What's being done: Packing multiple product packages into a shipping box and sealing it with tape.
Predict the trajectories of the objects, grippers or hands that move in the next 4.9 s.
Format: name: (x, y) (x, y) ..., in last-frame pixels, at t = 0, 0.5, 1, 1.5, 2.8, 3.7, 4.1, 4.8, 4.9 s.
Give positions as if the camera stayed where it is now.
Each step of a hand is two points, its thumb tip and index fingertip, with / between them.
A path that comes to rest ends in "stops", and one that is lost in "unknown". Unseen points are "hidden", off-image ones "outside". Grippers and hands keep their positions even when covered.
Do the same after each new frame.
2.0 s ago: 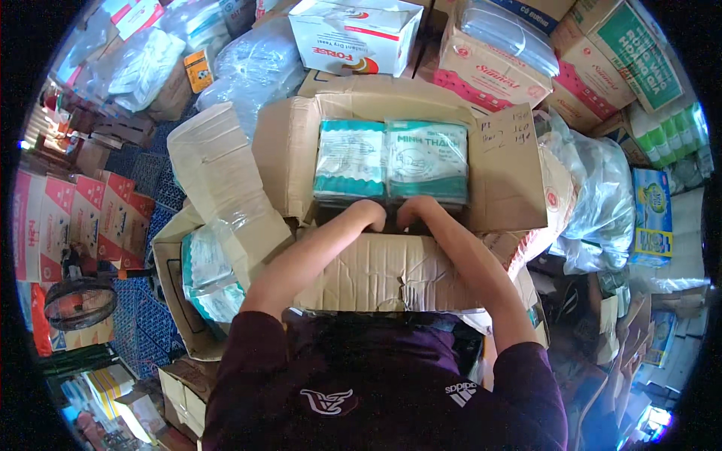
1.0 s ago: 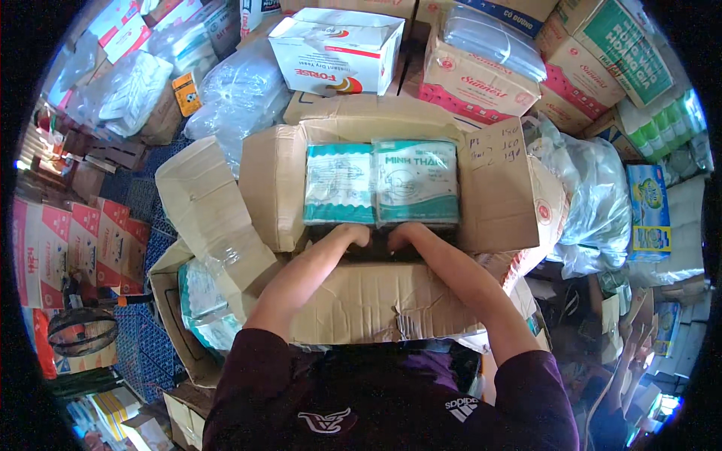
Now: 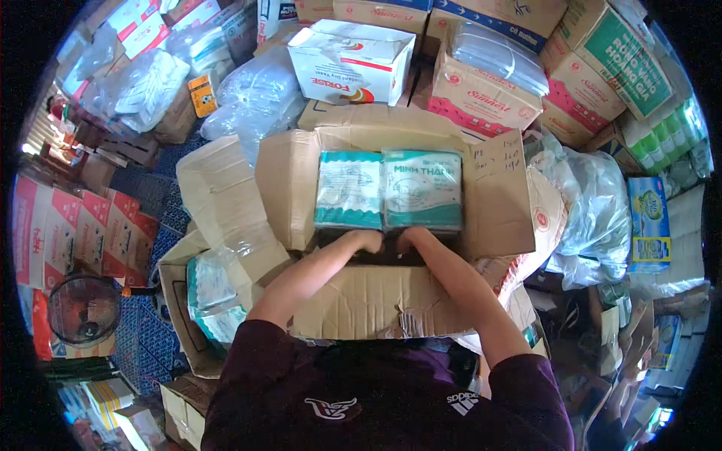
teal and white plastic package: (212, 280) (212, 280) (233, 256) (226, 262) (286, 219) (370, 181) (364, 180) (360, 184) (360, 184)
left hand: (378, 251)/(376, 248) (235, 215)/(241, 201) (216, 279)/(212, 295) (185, 287)/(202, 284) (201, 260)/(189, 243) (388, 252)/(377, 228) (375, 240)/(372, 202) (360, 246)/(364, 221) (296, 234)/(299, 213)
right hand: (397, 259)/(404, 258) (379, 239)/(390, 237) (388, 208)/(391, 208) (383, 212)/(385, 212) (352, 279)/(330, 241) (390, 146)/(395, 125) (379, 208)/(389, 175) (395, 192)/(389, 173) (401, 189)/(394, 171)

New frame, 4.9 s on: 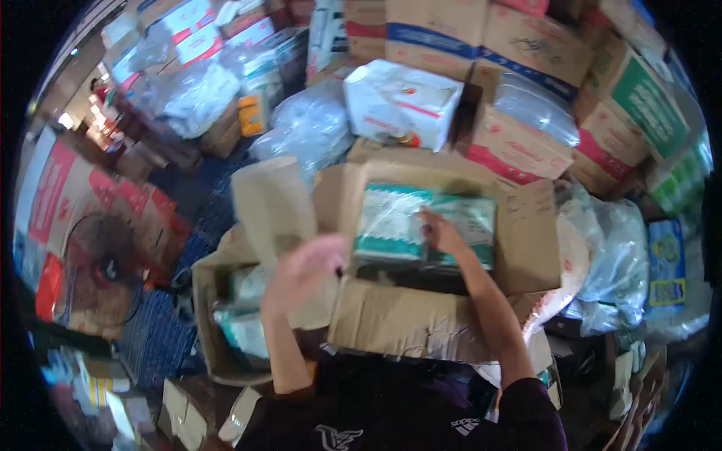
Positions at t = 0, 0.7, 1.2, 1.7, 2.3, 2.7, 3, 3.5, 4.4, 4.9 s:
teal and white plastic package: (244, 330) (265, 332) (189, 304) (436, 210) (462, 229) (465, 228) (460, 231) (458, 228) (466, 228) (466, 228)
teal and white Minh Thanh package: hidden hidden (254, 333) (254, 333) (254, 333) (254, 333) (254, 333) (254, 333) (256, 340) (217, 287)
left hand: (335, 263)/(338, 245) (234, 317)/(229, 320) (147, 323)/(162, 317) (433, 292)/(406, 245) (388, 290)/(374, 269) (351, 270)/(342, 258) (305, 258)/(298, 250) (232, 261)/(229, 261) (227, 310)/(206, 313) (168, 296)/(168, 295)
right hand: (426, 231)/(421, 214) (431, 222)/(426, 213) (385, 236)/(384, 209) (456, 242)/(463, 225) (446, 226)/(466, 200) (454, 214)/(476, 196) (462, 208)/(485, 196) (461, 202)/(486, 190) (418, 205)/(432, 187) (448, 200)/(456, 189)

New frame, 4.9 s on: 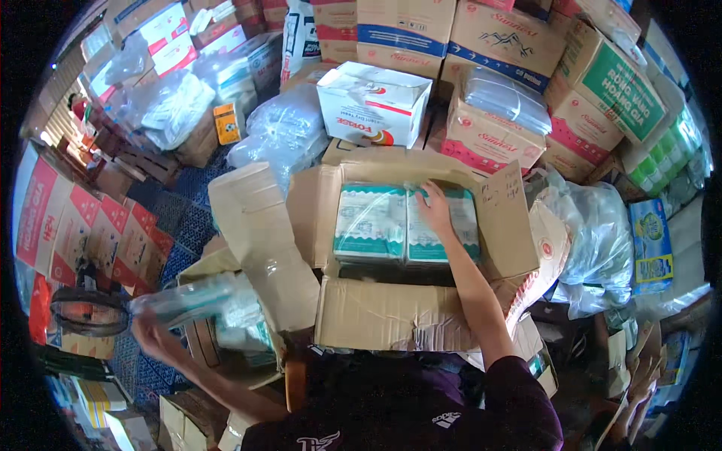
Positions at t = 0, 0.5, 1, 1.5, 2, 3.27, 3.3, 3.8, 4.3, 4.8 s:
teal and white Minh Thanh package: (194, 302) (286, 216) (370, 215) (362, 224) (361, 216) stops
left hand: (147, 316)/(148, 315) (188, 209)/(197, 199) (385, 268)/(374, 228) (368, 259)/(390, 223) (373, 256)/(392, 218) (366, 262)/(392, 221) (366, 259)/(393, 220) (363, 253)/(391, 220) (375, 284)/(368, 282) (371, 267)/(366, 269)
right hand: (415, 194)/(422, 182) (367, 269)/(350, 203) (392, 205)/(398, 193) (409, 235)/(404, 202) (412, 246)/(407, 212) (395, 231)/(395, 206) (395, 230)/(395, 206) (394, 238)/(402, 241) (405, 294)/(407, 295) (399, 279)/(402, 277)

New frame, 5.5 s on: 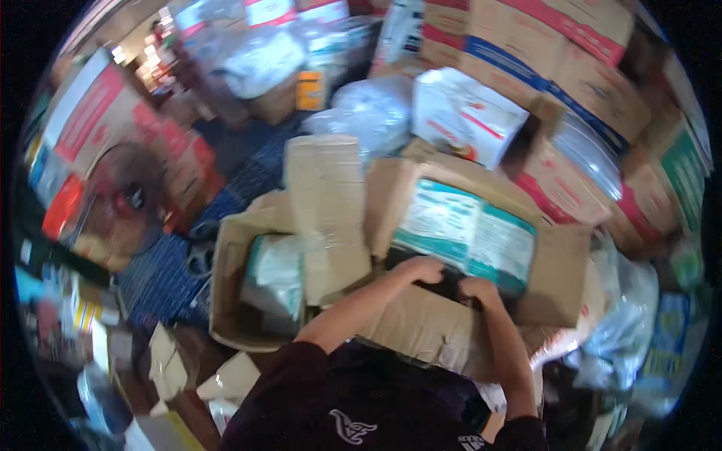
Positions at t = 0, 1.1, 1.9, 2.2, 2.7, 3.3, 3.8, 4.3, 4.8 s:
teal and white plastic package: (275, 274) (281, 261) (431, 206) (499, 239) (517, 275) (527, 262) (528, 258) (520, 253) (515, 243)
left hand: (438, 279)/(433, 275) (260, 265)/(259, 268) (338, 177)/(356, 173) (474, 197)/(476, 197) (500, 258)/(478, 239) (493, 226)/(487, 240) (495, 230)/(496, 230) (490, 239)/(488, 223) (494, 240)/(491, 217)
right hand: (460, 295)/(464, 300) (468, 257)/(466, 254) (523, 228)/(508, 221) (532, 229)/(521, 215) (537, 259)/(536, 257) (562, 257)/(553, 249) (560, 257)/(554, 248) (545, 252)/(550, 246) (531, 253)/(534, 252)

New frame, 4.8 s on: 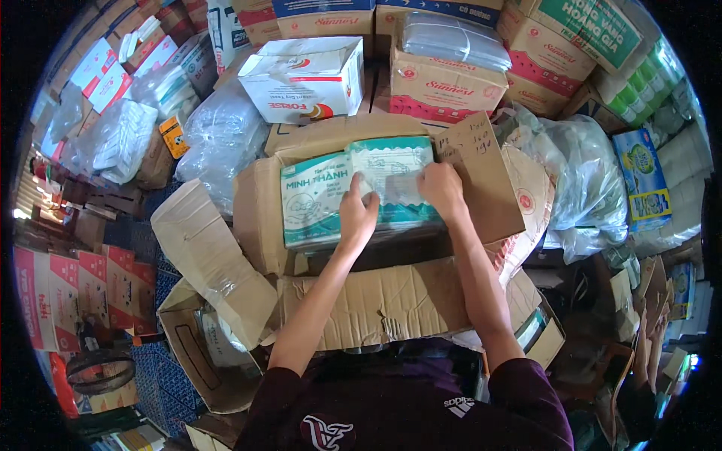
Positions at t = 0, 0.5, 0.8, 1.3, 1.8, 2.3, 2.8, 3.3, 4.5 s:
teal and white Minh Thanh package: (224, 336) (224, 336) (224, 336) (224, 336) (224, 336) (224, 336) (224, 336) (242, 324) (165, 270)
left hand: (373, 192)/(358, 173) (390, 198)/(371, 177) (387, 180)/(360, 150) (405, 203)/(379, 151) (397, 224)/(404, 178) (395, 224)/(398, 182) (389, 266)/(376, 216) (230, 336)/(217, 339) (180, 336)/(164, 340)
right hand: (422, 180)/(426, 176) (399, 151)/(418, 133) (404, 152)/(422, 137) (410, 148)/(419, 142) (404, 146)/(420, 137) (404, 245)/(410, 249) (408, 251)/(408, 255) (391, 233)/(391, 231) (379, 217)/(369, 220)

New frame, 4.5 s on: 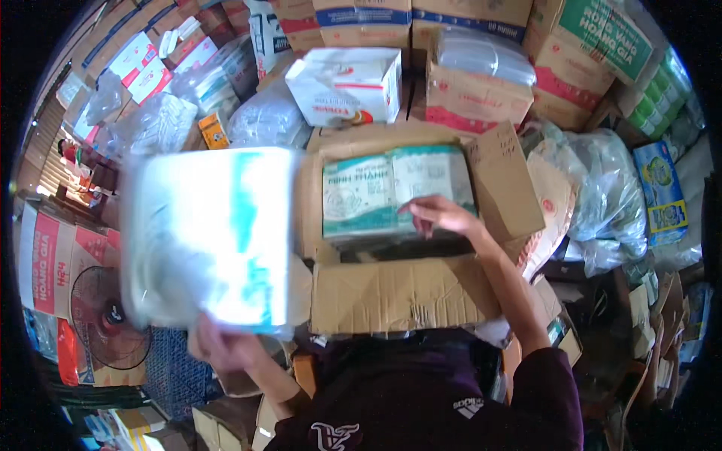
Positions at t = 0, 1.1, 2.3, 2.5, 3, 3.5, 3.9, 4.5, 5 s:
teal and white Minh Thanh package: (212, 239) (357, 203) (408, 245) (408, 245) (408, 245) (408, 245) (408, 245) hidden hidden
teal and white Minh Thanh package: hidden (240, 306) (240, 306) (240, 306) (261, 305) (185, 313) (322, 206) (435, 246) (421, 252)
left hand: (215, 305)/(199, 304) (331, 210)/(319, 203) (370, 260)/(363, 246) (230, 271)/(233, 260) (258, 318)/(258, 330) (178, 334)/(155, 328) (283, 249)/(272, 217) (413, 261)/(412, 236) (408, 262)/(388, 253)
right hand: (412, 215)/(402, 219) (395, 189)/(406, 165) (443, 264)/(436, 255) (436, 264)/(440, 261) (429, 251)/(437, 253) (430, 257)/(433, 248) (415, 232)/(415, 176) (474, 241)/(473, 218) (451, 255)/(449, 252)

